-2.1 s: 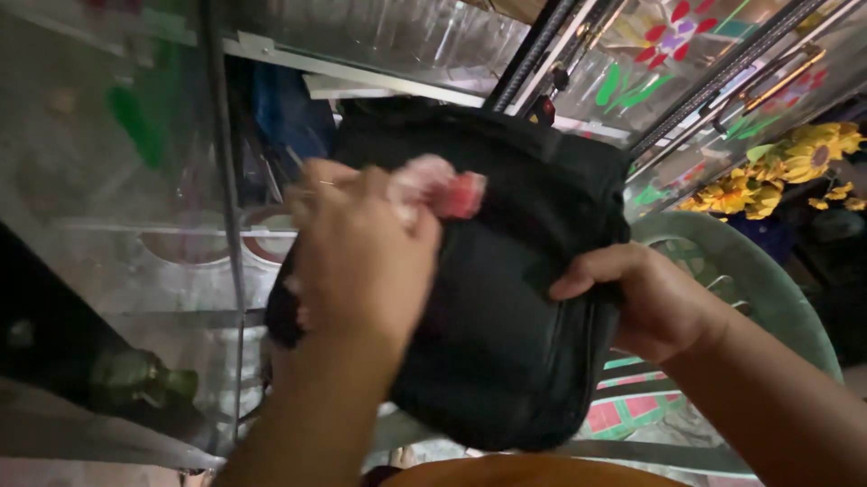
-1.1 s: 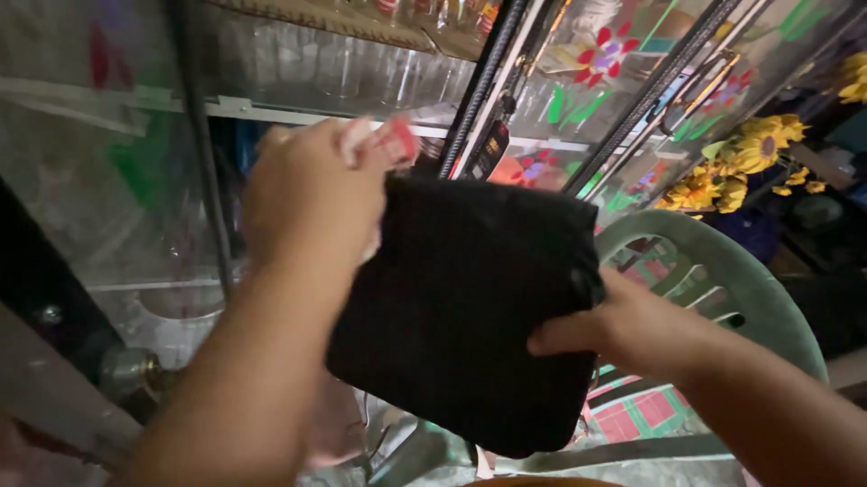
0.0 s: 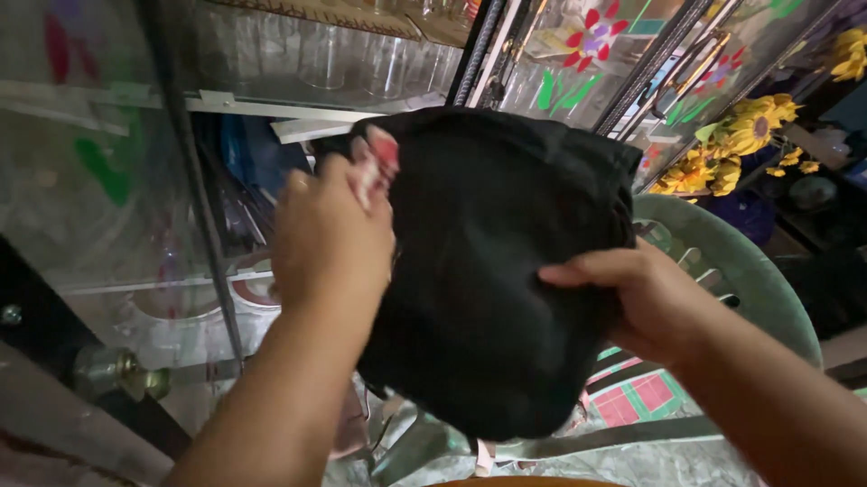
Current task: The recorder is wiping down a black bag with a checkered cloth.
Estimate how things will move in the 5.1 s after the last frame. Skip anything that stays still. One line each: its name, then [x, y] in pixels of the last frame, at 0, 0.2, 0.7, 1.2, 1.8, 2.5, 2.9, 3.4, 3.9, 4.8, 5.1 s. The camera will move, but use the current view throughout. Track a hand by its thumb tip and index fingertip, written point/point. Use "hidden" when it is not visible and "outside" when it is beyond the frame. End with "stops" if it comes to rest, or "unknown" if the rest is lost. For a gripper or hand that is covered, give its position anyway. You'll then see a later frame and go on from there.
black fabric bag: [488, 271] [480, 206] [492, 197] [489, 221] [354, 251] [476, 308] [386, 259] [450, 271] [446, 295] [459, 189] [365, 250]
red and white checkered cloth: [368, 169] [533, 233] [514, 235] [441, 243] [514, 210] [454, 225] [536, 270] [459, 237] [361, 186] [504, 266] [432, 243]
left hand: [384, 189]/[357, 180] [510, 245]/[495, 234] [502, 240]/[487, 234] [435, 240]/[414, 240] [506, 199]/[496, 127] [421, 188]/[424, 177] [550, 228]/[549, 182] [457, 221]/[437, 175] [382, 193]/[354, 137] [523, 281]/[534, 207] [512, 195]/[467, 132]
right hand: [550, 278]/[509, 234] [551, 242]/[524, 237] [599, 192]/[549, 201] [576, 185]/[514, 198] [497, 262]/[486, 247] [513, 278]/[502, 261] [505, 266]/[498, 231] [542, 200]/[493, 219] [549, 184]/[472, 211] [583, 129]/[488, 177] [560, 149]/[461, 170]

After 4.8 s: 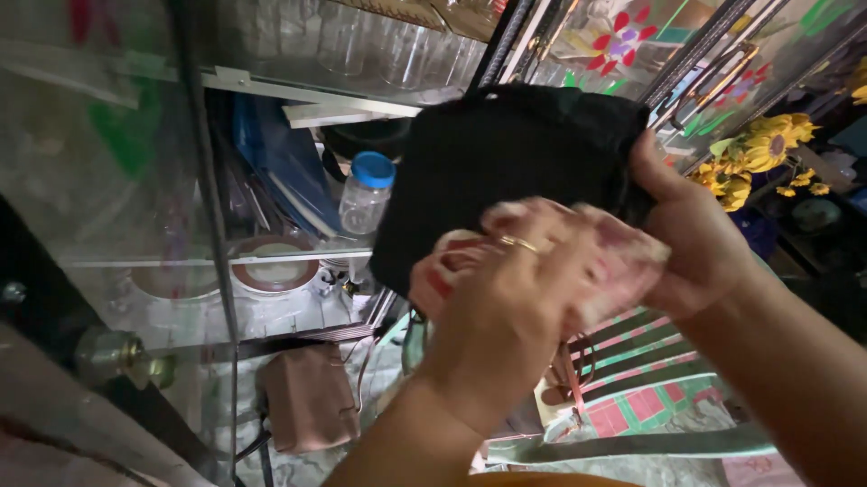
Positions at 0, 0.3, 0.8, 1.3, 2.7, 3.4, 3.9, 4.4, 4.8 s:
black fabric bag: [501, 183] [403, 236] [486, 265] [507, 287] [403, 231] [385, 203] [446, 198] [493, 209] [425, 193]
red and white checkered cloth: [542, 264] [471, 234] [460, 326] [359, 307] [417, 294] [460, 235] [474, 248] [420, 205] [497, 212]
left hand: [560, 281]/[580, 206] [559, 192]/[519, 124] [497, 244]/[469, 187] [398, 232]/[364, 202] [451, 239]/[424, 204] [526, 220]/[520, 137] [527, 234]/[500, 180] [456, 186]/[429, 114] [574, 215]/[563, 165]
right hand: [639, 130]/[533, 172] [611, 149]/[509, 162] [585, 207]/[507, 209] [621, 283]/[576, 276] [503, 224]/[443, 225] [521, 226]/[460, 237] [553, 202]/[486, 206] [581, 183]/[500, 185] [591, 185]/[524, 181]

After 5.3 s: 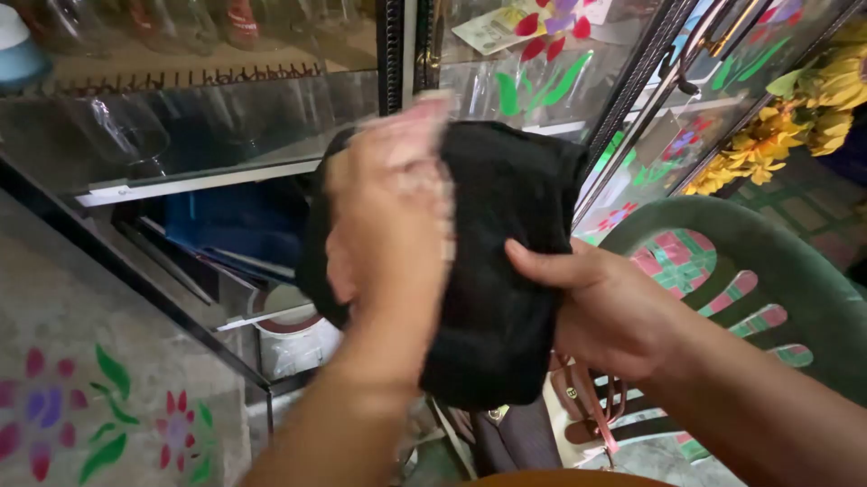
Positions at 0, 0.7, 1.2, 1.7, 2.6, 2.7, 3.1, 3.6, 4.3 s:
black fabric bag: [467, 264] [477, 143] [437, 170] [411, 208] [529, 317] [521, 310] [540, 329] [470, 298] [496, 278]
red and white checkered cloth: [404, 183] [330, 226] [440, 243] [475, 266] [440, 225] [430, 219] [434, 250] [313, 170] [422, 220]
left hand: [407, 171]/[390, 129] [309, 185]/[272, 158] [506, 260]/[506, 197] [363, 178]/[344, 126] [519, 186]/[524, 156] [526, 206]/[531, 155] [520, 206]/[510, 158] [340, 141]/[288, 108] [436, 232]/[423, 201]
right hand: [524, 231]/[473, 228] [576, 168]/[535, 131] [541, 173]/[481, 170] [552, 226]/[510, 192] [535, 284]/[519, 262] [534, 289]/[514, 263] [529, 294]/[509, 265] [525, 262]/[506, 221] [562, 230]/[498, 241]

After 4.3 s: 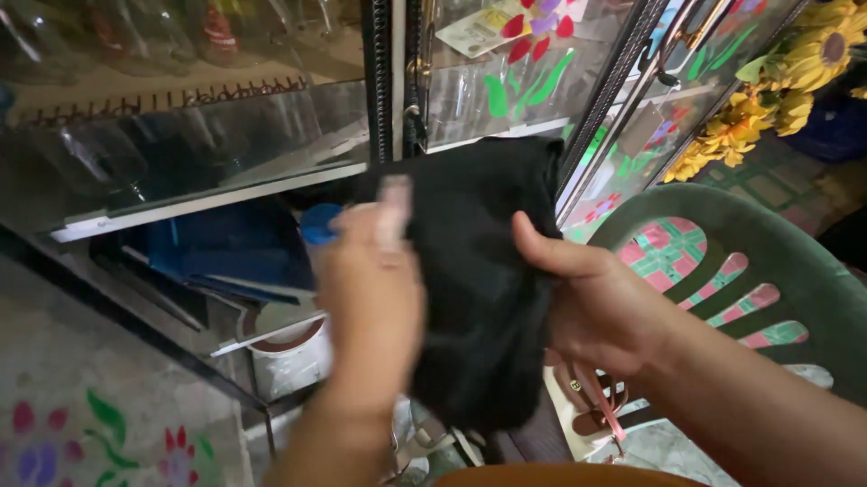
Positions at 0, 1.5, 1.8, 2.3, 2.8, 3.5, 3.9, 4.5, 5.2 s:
black fabric bag: [467, 277] [436, 267] [409, 253] [372, 322] [389, 326] [388, 281] [407, 343] [397, 329] [340, 293]
red and white checkered cloth: [386, 230] [353, 282] [262, 289] [163, 181] outside [245, 340] [252, 251] [345, 274] [276, 356]
left hand: [402, 240]/[385, 211] [336, 228]/[324, 218] [233, 205]/[169, 169] [201, 240]/[190, 203] [267, 225]/[291, 171] [253, 182]/[229, 124] [284, 215]/[221, 154] [334, 270]/[328, 249] [262, 300]/[234, 299]
right hand: [525, 220]/[466, 240] [490, 309]/[460, 305] [483, 327]/[457, 338] [519, 340]/[500, 342] [510, 339]/[500, 333] [483, 317]/[456, 324] [427, 305]/[412, 301] [410, 316]/[400, 280] [444, 312]/[436, 218]

